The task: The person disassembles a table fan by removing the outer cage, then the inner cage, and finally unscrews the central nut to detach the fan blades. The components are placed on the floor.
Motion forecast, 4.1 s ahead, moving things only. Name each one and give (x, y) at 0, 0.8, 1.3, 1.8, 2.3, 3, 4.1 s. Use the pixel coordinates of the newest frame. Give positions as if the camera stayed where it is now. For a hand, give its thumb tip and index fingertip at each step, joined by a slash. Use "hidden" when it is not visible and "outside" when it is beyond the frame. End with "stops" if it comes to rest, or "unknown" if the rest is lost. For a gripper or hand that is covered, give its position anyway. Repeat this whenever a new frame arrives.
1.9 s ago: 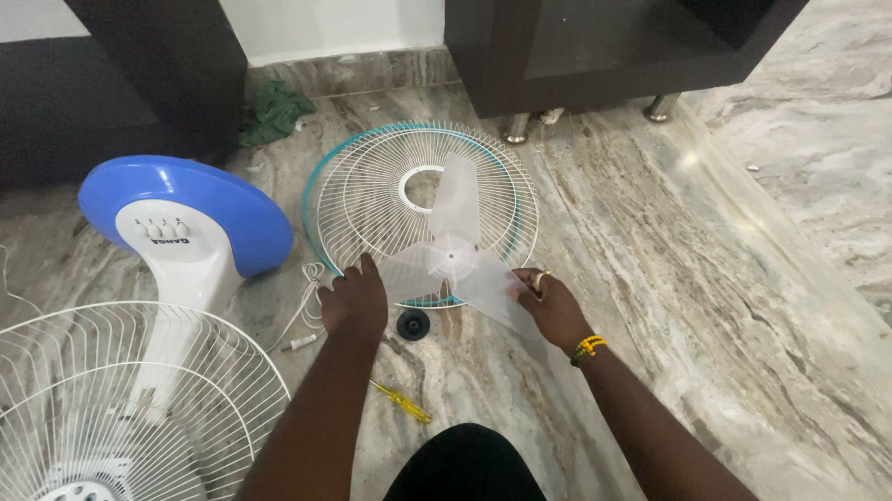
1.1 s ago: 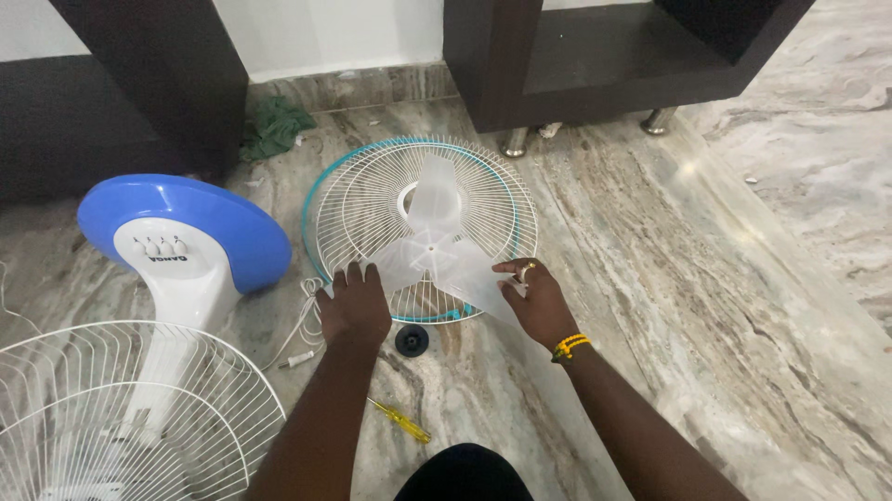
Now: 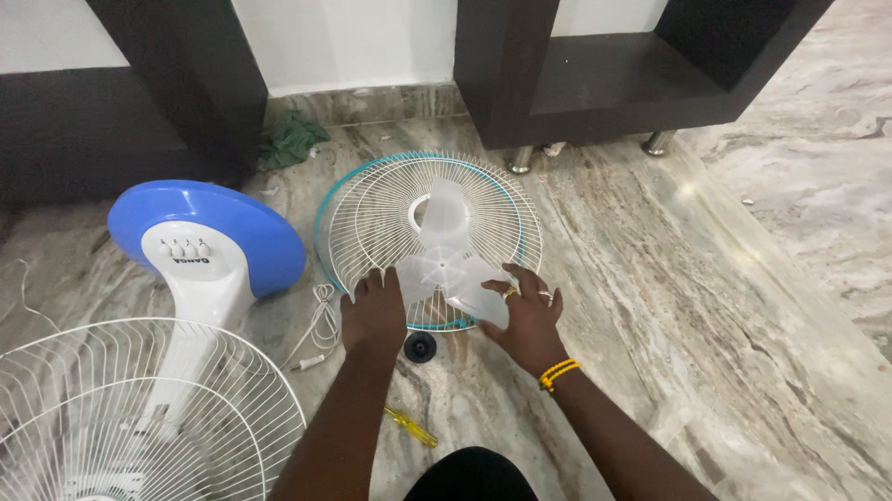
translucent three-blade fan propeller: (443, 264) (443, 270) (444, 285) (409, 397) stops
left hand: (393, 302)/(387, 268) (400, 307)/(390, 266) (410, 313)/(388, 266) (396, 307)/(375, 246) (332, 336)/(286, 253) (125, 445)/(18, 354) outside
right hand: (482, 330)/(485, 288) (469, 336)/(472, 288) (454, 340)/(460, 286) (422, 341)/(431, 279) (359, 352)/(372, 279) (198, 418)/(189, 324) outside

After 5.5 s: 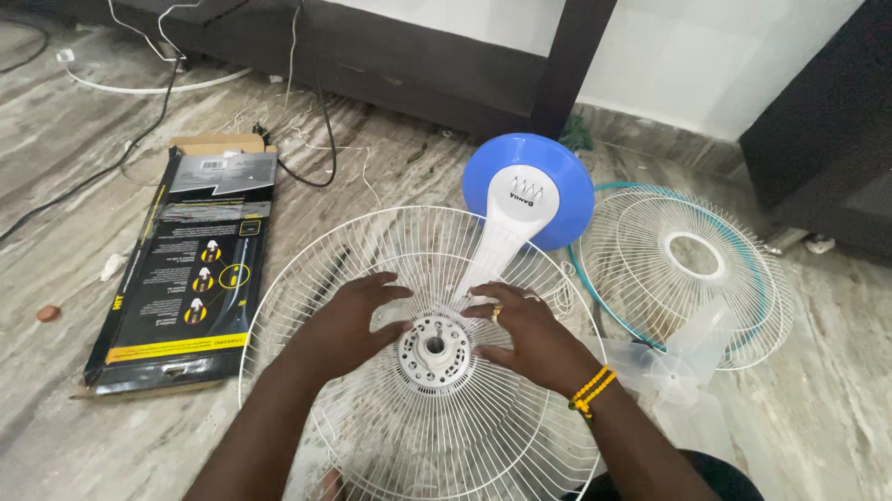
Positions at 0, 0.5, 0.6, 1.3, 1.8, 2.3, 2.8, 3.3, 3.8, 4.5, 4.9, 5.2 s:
left hand: (408, 332)/(408, 293) (414, 355)/(387, 287) (415, 354)/(388, 286) (357, 291)/(346, 249) (453, 407)/(436, 304) (455, 393)/(435, 306) (433, 372)/(421, 291) (281, 297)/(295, 313) (286, 290)/(304, 316) (415, 340)/(410, 298) (450, 363)/(444, 339) (448, 360)/(446, 334)
right hand: (476, 358)/(466, 318) (509, 341)/(508, 297) (512, 342)/(515, 295) (536, 303)/(553, 253) (556, 290)/(549, 277) (563, 287)/(551, 273) (568, 290)/(554, 268) (548, 288)/(553, 248) (435, 369)/(435, 335) (560, 284)/(582, 254) (567, 292)/(524, 287) (573, 303)/(525, 278)

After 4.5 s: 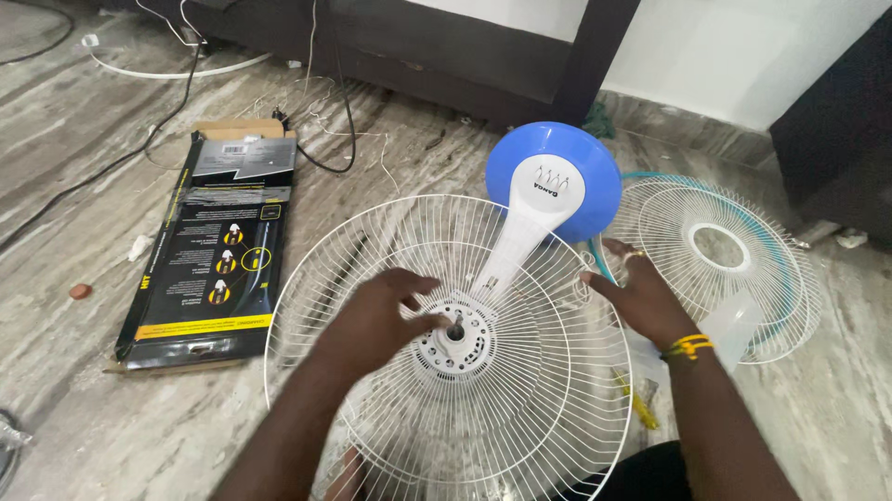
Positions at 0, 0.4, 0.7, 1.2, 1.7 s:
left hand: (440, 329)/(434, 287) (474, 353)/(468, 329) (473, 350)/(470, 324) (473, 352)/(470, 324) (458, 357)/(467, 321)
right hand: (586, 276)/(608, 246) (592, 284)/(548, 278) (599, 295)/(549, 269) (603, 298)/(555, 268) (619, 290)/(561, 300)

